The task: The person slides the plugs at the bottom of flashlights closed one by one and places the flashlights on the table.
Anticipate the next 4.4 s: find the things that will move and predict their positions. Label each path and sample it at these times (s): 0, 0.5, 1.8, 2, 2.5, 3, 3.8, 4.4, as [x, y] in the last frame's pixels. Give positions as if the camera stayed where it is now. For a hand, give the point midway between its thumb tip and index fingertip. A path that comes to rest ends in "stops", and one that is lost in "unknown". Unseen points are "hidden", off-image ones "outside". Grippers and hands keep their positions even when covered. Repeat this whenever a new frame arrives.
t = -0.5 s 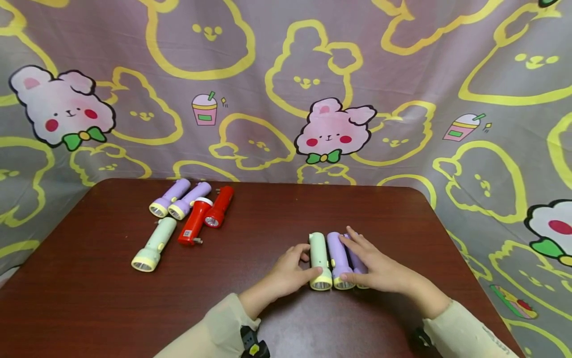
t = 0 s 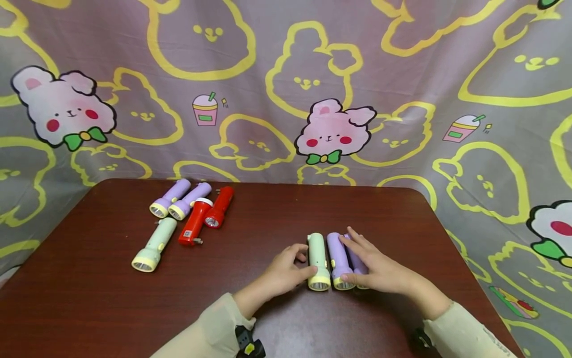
all-red flashlight: [220, 206] [220, 206] [220, 206] [220, 206] [220, 206] [221, 205] [226, 207] [230, 199]
left hand: [312, 260] [288, 251] [214, 210] [218, 207] [221, 192] [223, 198] [229, 201] [232, 194]

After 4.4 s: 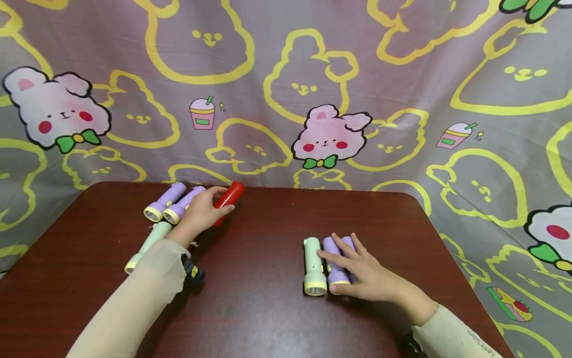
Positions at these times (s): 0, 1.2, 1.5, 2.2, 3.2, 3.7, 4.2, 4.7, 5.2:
all-red flashlight: [227, 203] [248, 223] [252, 228] [263, 240] [279, 251] [284, 250] [286, 250] [288, 251] [290, 253]
left hand: [229, 198] [251, 220] [255, 225] [267, 238] [282, 246] [288, 245] stops

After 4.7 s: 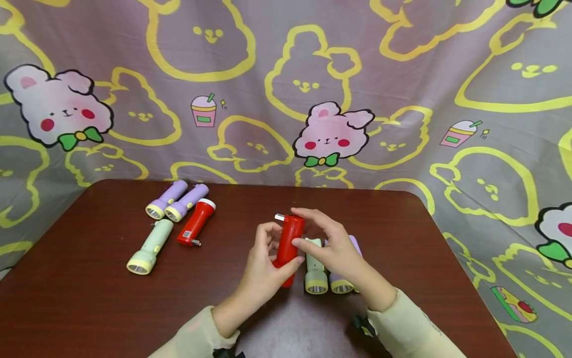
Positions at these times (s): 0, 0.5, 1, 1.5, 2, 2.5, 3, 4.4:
all-red flashlight: [289, 250] [291, 252] [294, 256] stops

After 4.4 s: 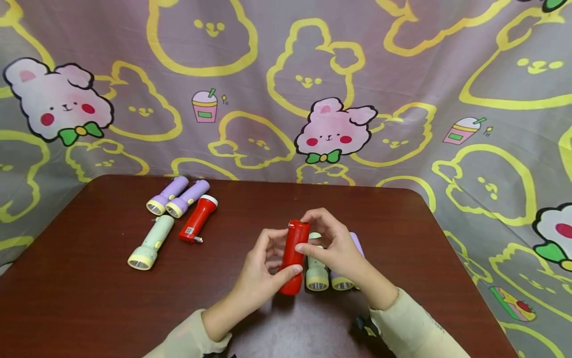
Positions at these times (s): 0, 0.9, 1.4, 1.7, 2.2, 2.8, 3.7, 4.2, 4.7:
all-red flashlight: [294, 258] [295, 262] [294, 263] [292, 262] [284, 258] [281, 252] [291, 255] [294, 258] [296, 259]
left hand: [295, 250] [297, 254] [296, 255] [293, 254] [286, 250] [282, 244] [293, 247] stops
right hand: [299, 235] [297, 238] [300, 238] [309, 238] [324, 244] [323, 256] [321, 259] unknown

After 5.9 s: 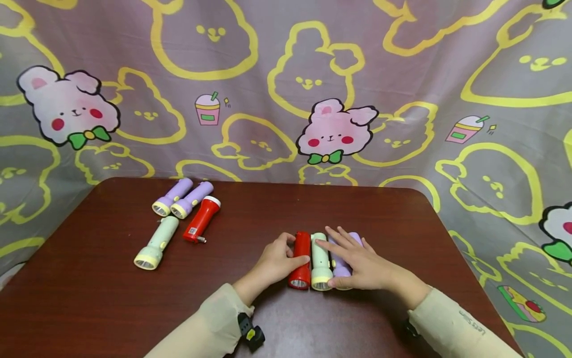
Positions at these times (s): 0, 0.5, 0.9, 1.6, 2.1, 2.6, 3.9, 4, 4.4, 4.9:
left hand: [301, 250] [299, 250] [299, 250] [296, 252] [296, 254] [296, 255] [250, 250] [240, 248] [202, 231] [187, 221]

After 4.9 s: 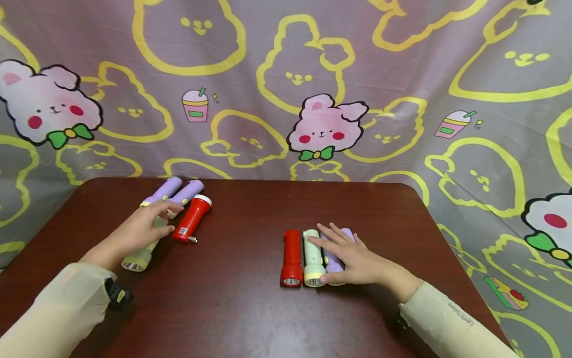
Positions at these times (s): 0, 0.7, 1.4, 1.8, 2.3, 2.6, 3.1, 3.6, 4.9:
red flashlight with white rim: [192, 219] [194, 218] [201, 220] [207, 219] [211, 220] [211, 221] [211, 224] [215, 229] [212, 234]
left hand: [177, 221] [184, 224] [197, 227] [205, 227] [215, 229] [216, 230] [219, 231] [225, 234] [220, 238]

